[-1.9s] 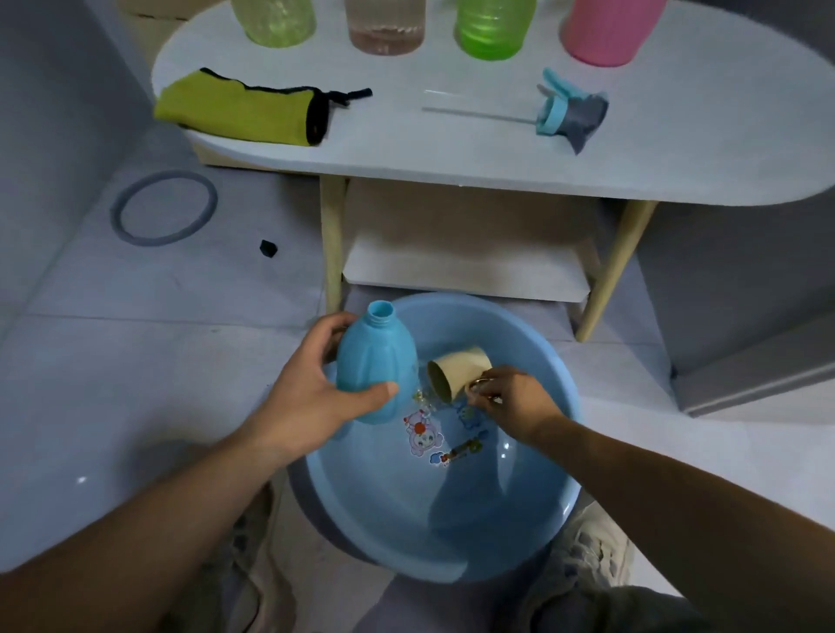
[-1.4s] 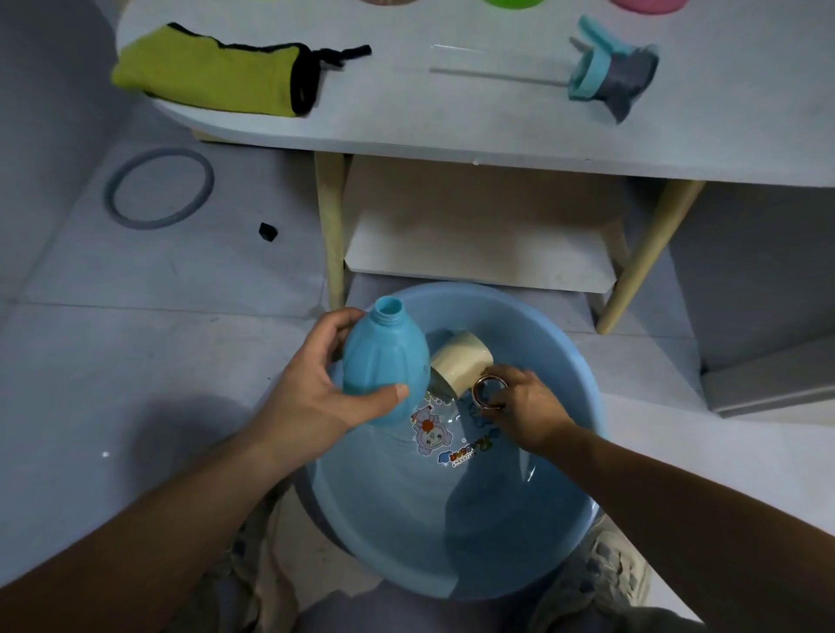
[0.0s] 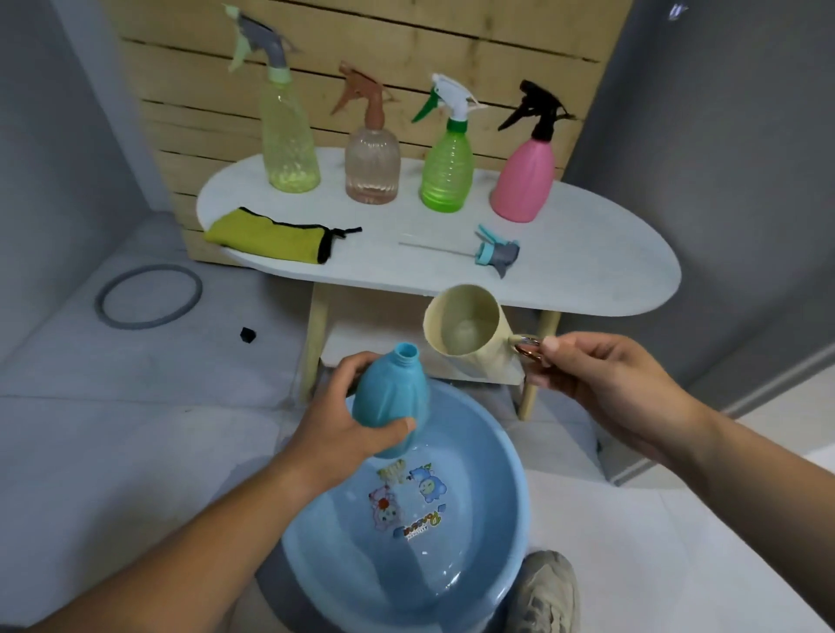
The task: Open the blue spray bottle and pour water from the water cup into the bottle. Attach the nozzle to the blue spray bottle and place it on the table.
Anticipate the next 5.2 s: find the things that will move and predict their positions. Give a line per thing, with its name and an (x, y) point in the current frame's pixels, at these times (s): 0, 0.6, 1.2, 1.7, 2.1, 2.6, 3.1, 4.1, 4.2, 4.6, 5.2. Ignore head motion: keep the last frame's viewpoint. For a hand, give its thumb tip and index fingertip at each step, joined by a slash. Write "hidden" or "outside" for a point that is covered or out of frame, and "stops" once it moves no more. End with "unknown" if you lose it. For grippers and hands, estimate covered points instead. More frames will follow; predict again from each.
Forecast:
blue spray bottle: (393, 398) (397, 402) (398, 402) (398, 406) (398, 407) (400, 408) (401, 409) (391, 397) (390, 393) (391, 380) (419, 266)
cream cup with ring handle: (468, 328) (466, 306) (461, 310) (461, 308) (460, 303) (457, 300) (452, 298) (447, 461) (439, 471) (424, 483) (433, 464)
left hand: (411, 426)/(387, 361) (418, 430)/(393, 363) (420, 430)/(394, 364) (420, 433)/(396, 367) (418, 433)/(395, 369) (419, 434)/(394, 368) (418, 434)/(396, 370) (409, 425)/(385, 360) (408, 421)/(385, 357) (407, 405)/(384, 347) (440, 285)/(410, 231)
right hand: (548, 345)/(528, 363) (542, 335)/(529, 342) (535, 341)/(526, 341) (536, 345)/(525, 339) (530, 346)/(522, 338) (521, 355)/(524, 352) (513, 365)/(518, 359) (465, 433)/(472, 452) (457, 449)/(460, 468) (462, 457)/(467, 465) (503, 251)/(504, 272)

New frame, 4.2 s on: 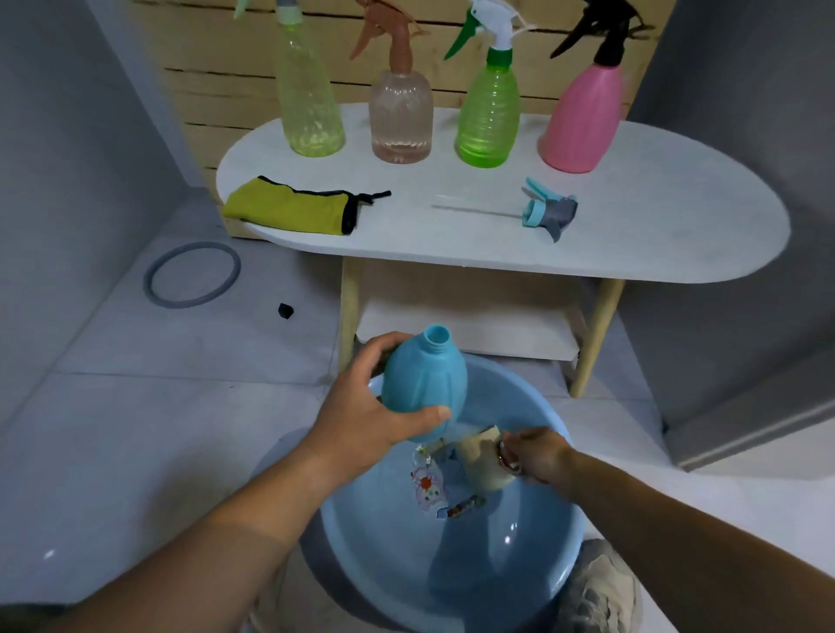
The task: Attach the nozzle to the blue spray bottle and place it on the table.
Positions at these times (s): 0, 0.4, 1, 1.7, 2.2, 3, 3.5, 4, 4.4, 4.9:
blue spray bottle: (425, 381) (426, 366) (455, 233) (458, 182) (469, 177) (480, 173) stops
cream cup with ring handle: (483, 459) (466, 470) (475, 471) hidden hidden hidden hidden hidden hidden hidden
blue and grey spray nozzle: (551, 211) (551, 211) (551, 211) (547, 210) (567, 191) outside outside outside (506, 42) (491, 59)
left hand: (446, 413)/(418, 340) (445, 395)/(417, 328) (481, 256)/(443, 190) (483, 195)/(449, 151) (493, 195)/(461, 139) (504, 191)/(474, 139) (499, 198)/(473, 143) (498, 200)/(474, 147) (496, 198)/(470, 138) (500, 193)/(471, 139)
right hand: (502, 433)/(506, 453) (507, 442)/(513, 449) (559, 210)/(559, 235) (525, 217)/(539, 211) (538, 211)/(556, 184) outside outside outside (498, 60)/(509, 7) (487, 114)/(490, 16)

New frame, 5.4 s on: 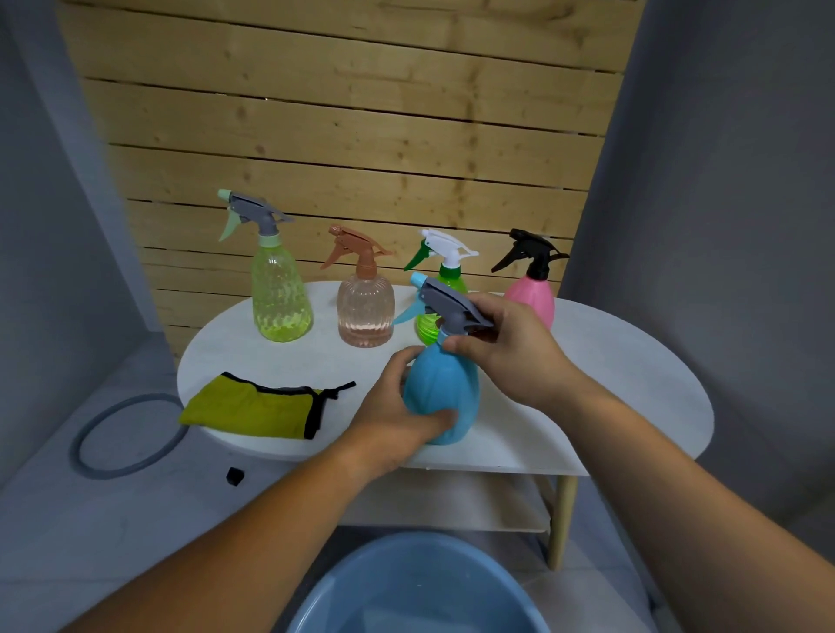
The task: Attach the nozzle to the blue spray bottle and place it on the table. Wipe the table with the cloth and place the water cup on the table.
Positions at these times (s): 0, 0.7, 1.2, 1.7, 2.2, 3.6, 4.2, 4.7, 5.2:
blue spray bottle: (441, 392) (448, 392) (452, 387) (458, 389) (460, 388) (471, 393) (611, 337) (615, 327) (611, 323)
blue and grey spray nozzle: (444, 305) (450, 309) (462, 306) (465, 308) (465, 307) (477, 310) (626, 265) stops
left hand: (464, 417)/(435, 353) (469, 411)/(442, 351) (476, 406)/(439, 345) (483, 415)/(448, 348) (486, 411)/(448, 348) (477, 426)/(460, 368) (628, 353)/(594, 313) (632, 341)/(597, 305) (630, 338)/(591, 314)
right hand: (445, 341)/(440, 313) (451, 340)/(442, 312) (452, 339)/(453, 318) (462, 341)/(459, 319) (464, 340)/(462, 321) (502, 348)/(474, 345) (691, 297)/(632, 302) (684, 291)/(632, 294) (689, 300)/(656, 305)

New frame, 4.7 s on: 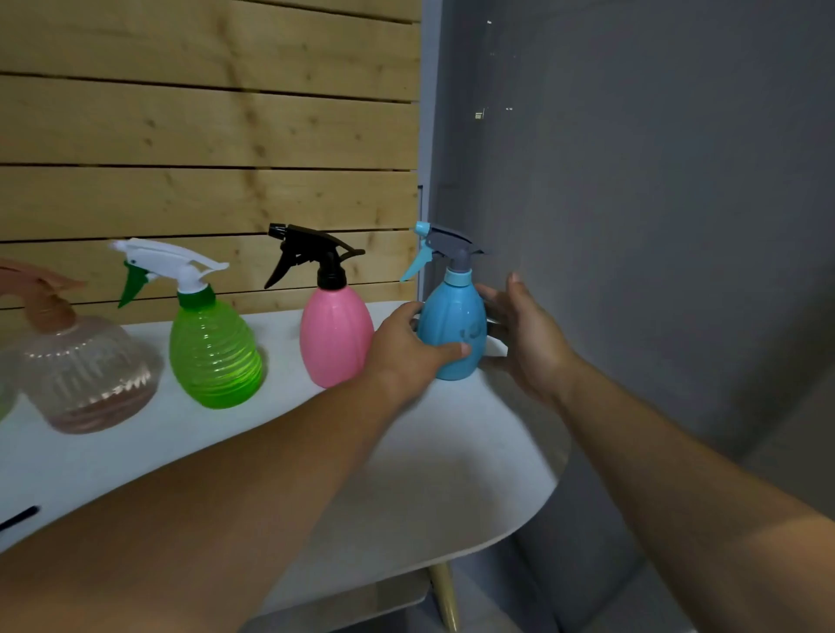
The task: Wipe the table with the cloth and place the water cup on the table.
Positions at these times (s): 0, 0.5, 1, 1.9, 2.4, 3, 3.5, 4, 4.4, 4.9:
yellow-green cloth with black trim: (17, 518) (17, 518) (17, 518) (48, 504) (225, 452) (106, 504) (359, 478) (104, 525) (33, 498) (377, 433)
left hand: (469, 347)/(431, 306) (452, 350)/(414, 322) outside outside outside outside outside outside outside (13, 564)/(37, 512)
right hand: (510, 276)/(460, 288) (515, 287)/(490, 297) (209, 516)/(207, 516) outside (93, 555)/(85, 488) outside outside/(303, 524) outside outside (374, 471)/(367, 426)

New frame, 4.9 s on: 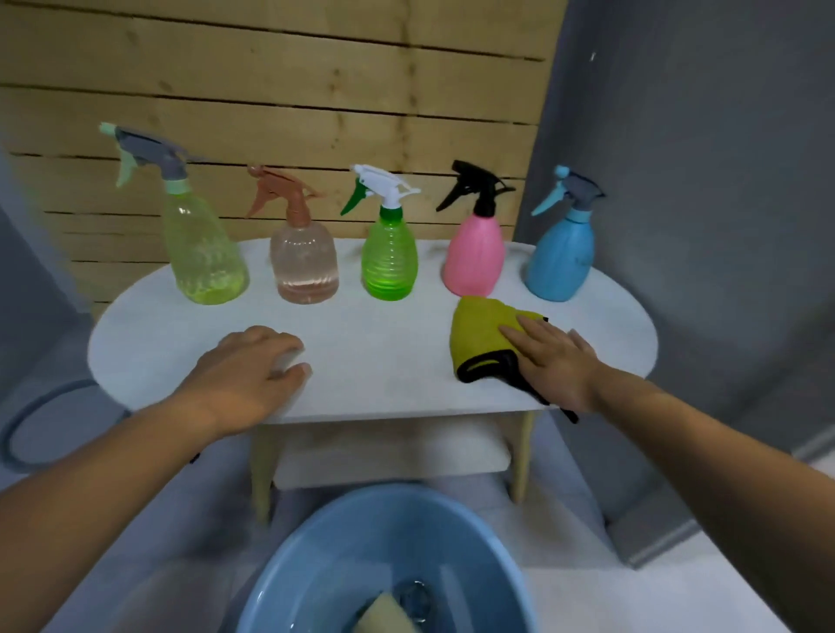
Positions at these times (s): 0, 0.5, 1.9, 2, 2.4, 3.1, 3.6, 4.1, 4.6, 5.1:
cream cup with ring handle: (385, 616) (385, 616) (385, 616) (385, 616) (385, 616) (385, 616) (385, 616) outside (389, 629) (393, 612)
yellow-green cloth with black trim: (492, 339) (562, 334) (237, 359) (231, 361) (203, 329) (198, 367) stops
left hand: (307, 363)/(301, 341) (367, 357)/(356, 339) (189, 359)/(219, 319) (179, 366)/(215, 330) (141, 344)/(140, 327) (169, 330)/(171, 321) (357, 610)/(339, 623) (382, 625)/outside (382, 611)/(372, 614) (380, 566)/(374, 622)
right hand: (513, 351)/(501, 324) (536, 344)/(540, 322) (261, 360)/(267, 352) (258, 350)/(246, 347) (262, 341)/(227, 331) (257, 359)/(252, 349) (422, 551)/(439, 581) (406, 581)/(409, 605) (412, 566)/(417, 590) (427, 561)/(437, 601)

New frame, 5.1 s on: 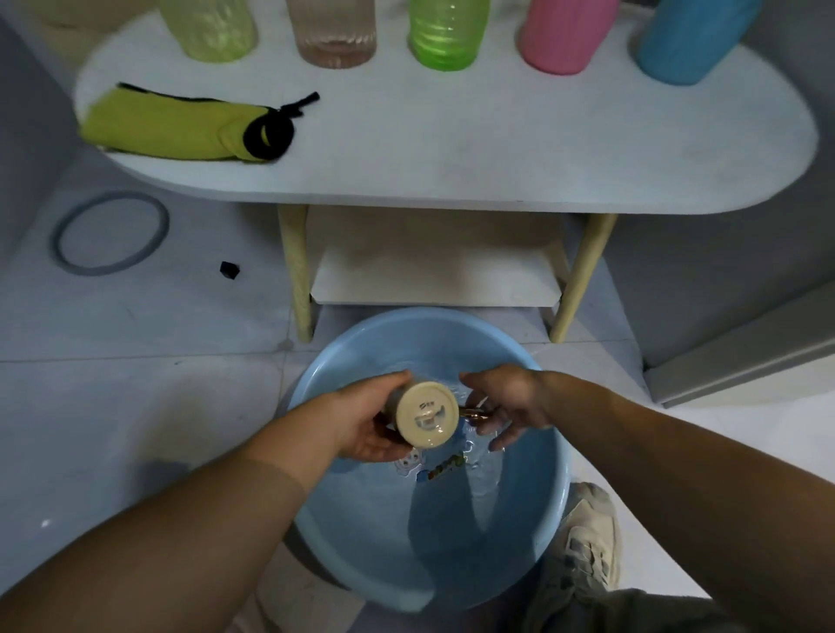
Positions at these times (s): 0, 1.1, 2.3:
cream cup with ring handle: (425, 412) (572, 147) (748, 101)
left hand: (415, 374)/(408, 418) (580, 145)/(535, 65) (717, 130)/(672, 39)
right hand: (462, 375)/(468, 409) (718, 59)/(664, 95) outside

